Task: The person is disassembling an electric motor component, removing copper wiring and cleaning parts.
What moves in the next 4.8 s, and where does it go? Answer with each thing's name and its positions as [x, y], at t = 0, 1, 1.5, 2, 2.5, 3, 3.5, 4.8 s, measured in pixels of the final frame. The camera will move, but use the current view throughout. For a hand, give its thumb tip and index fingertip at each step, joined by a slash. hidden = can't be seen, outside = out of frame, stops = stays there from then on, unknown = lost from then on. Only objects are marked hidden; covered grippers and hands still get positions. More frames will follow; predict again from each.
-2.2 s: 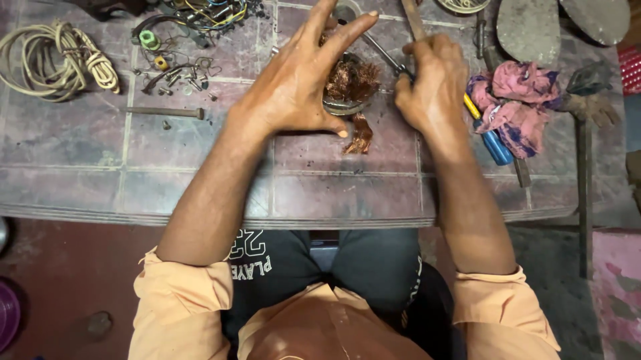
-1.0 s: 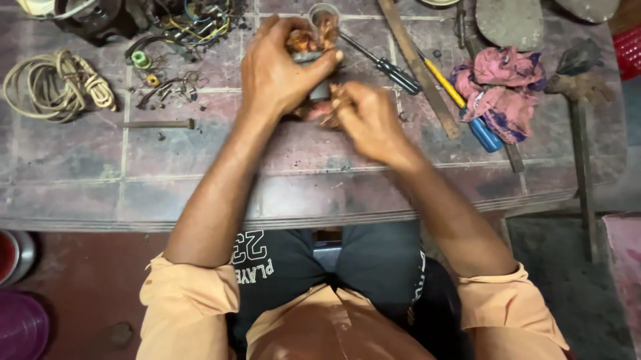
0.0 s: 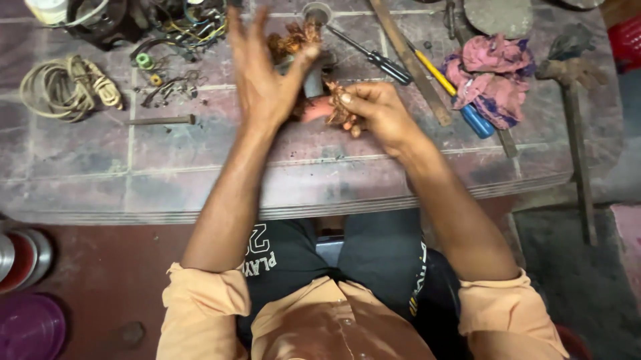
grey electric motor with copper windings: [309, 76] [331, 77] [331, 77] [337, 72] [327, 76] [326, 66] [337, 73] [336, 54]
bundle of copper wire: [338, 105] [360, 112] [365, 99] [370, 89] [356, 84] [364, 106] [368, 105] [347, 87]
left hand: [317, 49]/[261, 6] [344, 111]/[346, 122] [362, 113]/[343, 114] [351, 92]/[338, 95] [320, 44]/[318, 64] [349, 96]/[334, 90] [345, 104]/[356, 19] [323, 49]/outside
right hand: [341, 97]/[334, 104] [361, 114]/[359, 111] [365, 108]/[358, 86] [371, 102]/[371, 88] [361, 103]/[355, 100] [351, 92]/[337, 73] [371, 45]/[355, 55] [375, 65]/[369, 77]

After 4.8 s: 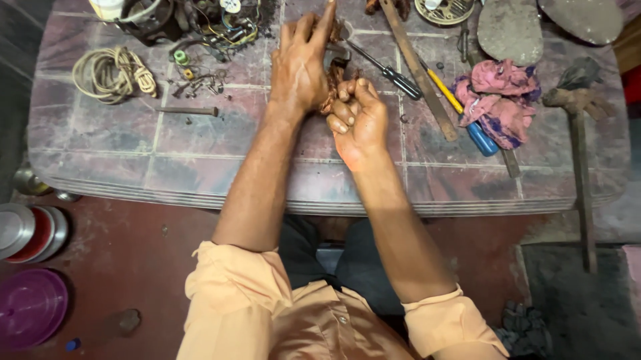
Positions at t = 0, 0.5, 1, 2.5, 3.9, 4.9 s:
grey electric motor with copper windings: [333, 72] [339, 71] [337, 64] [262, 48] [300, 79] [307, 73]
bundle of copper wire: [334, 98] [339, 99] [343, 89] [359, 124] [374, 89] [374, 89]
left hand: [320, 66]/outside [331, 67]/[332, 3] [325, 70]/[322, 1] [257, 38]/outside [312, 104]/[291, 27] [314, 91]/[288, 18]
right hand: [363, 82]/[356, 91] [362, 87]/[357, 96] [381, 59]/[367, 66] [415, 127]/[400, 146] [310, 97]/[322, 111] [315, 96]/[328, 108]

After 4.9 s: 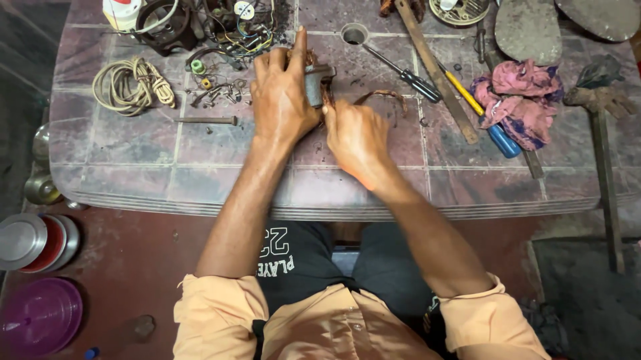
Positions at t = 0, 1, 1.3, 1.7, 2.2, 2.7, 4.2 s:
grey electric motor with copper windings: [314, 82] [278, 74] stops
bundle of copper wire: [383, 97] [382, 99] [377, 79] [408, 37] [399, 60] [370, 93] [394, 90]
left hand: [323, 100]/[297, 26] [335, 163]/[341, 127] [363, 135]/[359, 129] [352, 54]/[359, 60] [361, 65]/[367, 75] [361, 70]/[373, 81] [360, 74]/[368, 76]
right hand: [325, 107]/[337, 117] [388, 116]/[395, 127] [384, 91]/[389, 106] [413, 39]/[404, 54] [400, 51]/[399, 35] [381, 84]/[364, 68] [405, 63]/[394, 59]

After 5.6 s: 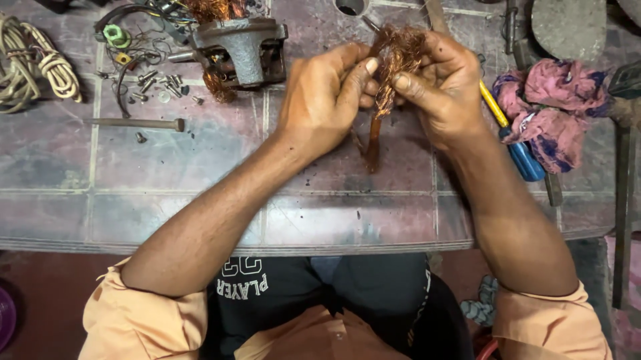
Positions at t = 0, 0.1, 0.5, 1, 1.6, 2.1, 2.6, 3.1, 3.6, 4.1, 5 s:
bundle of copper wire: [387, 82] [386, 83] [387, 97] [428, 52] [406, 57] [403, 66] [376, 101] [419, 127] [413, 74] [425, 82] [434, 77]
left hand: [371, 63]/[373, 51] [374, 69]/[380, 56] [384, 83]/[386, 92] [362, 98]/[397, 66] [388, 90]/[372, 73] [376, 78]/[366, 108] [362, 110]/[346, 125] [417, 140]/[384, 122] [391, 78]/[372, 75] [409, 112]/[393, 95] [346, 67]/[374, 1]
right hand: [396, 79]/[396, 50] [393, 81]/[397, 43] [395, 81]/[420, 14] [467, 24]/[482, 10] [430, 43]/[446, 23] [412, 96]/[526, 30] [363, 123]/[389, 74] [425, 143]/[439, 156] [461, 44]/[443, 47] [479, 26]/[472, 13] outside/[539, 15]

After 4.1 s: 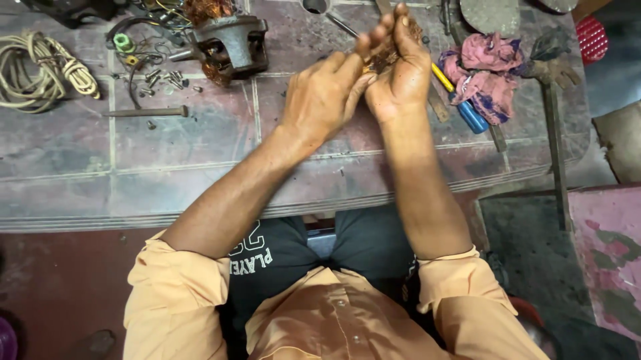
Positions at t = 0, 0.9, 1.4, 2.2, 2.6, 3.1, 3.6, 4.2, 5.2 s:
bundle of copper wire: [379, 60] [384, 55] [374, 25] [304, 77] [309, 80] [310, 86] [340, 110] [364, 110] [387, 113]
left hand: [371, 78]/[357, 69] [324, 34]/[334, 2] [360, 46]/[349, 46] outside/[242, 25] outside/[255, 33] outside/[266, 44] [325, 42]/[338, 80] [367, 111]/[365, 131] [386, 122]/[366, 110]
right hand: [408, 19]/[401, 11] outside/[439, 1] outside [332, 73]/[328, 64] [298, 114]/[304, 53] [297, 84]/[309, 81] [368, 96]/[374, 91] [370, 100]/[366, 78] [391, 111]/[383, 128]

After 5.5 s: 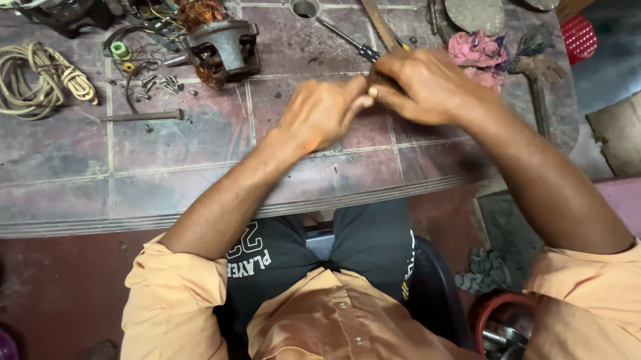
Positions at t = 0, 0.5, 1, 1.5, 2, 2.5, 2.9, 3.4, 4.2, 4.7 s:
bundle of copper wire: [375, 82] [356, 92] [359, 85] [348, 86] [349, 95] [352, 94] [349, 94] [350, 85] [354, 100] [339, 73]
left hand: [372, 101]/[358, 90] [350, 73]/[352, 98] [355, 73]/[349, 90] [342, 74]/[342, 81] [341, 84]/[334, 101] [352, 96]/[343, 96] [354, 94]/[341, 93] [341, 65]/[338, 90] [363, 108]/[340, 96] [331, 62]/[325, 88]
right hand: [377, 94]/[382, 76] [359, 97]/[354, 63] [359, 84]/[366, 86] [348, 86]/[359, 36] [348, 101]/[342, 61] [353, 102]/[367, 97] [350, 101]/[354, 106] [348, 104]/[360, 50] [355, 92]/[364, 116] [352, 96]/[349, 50]

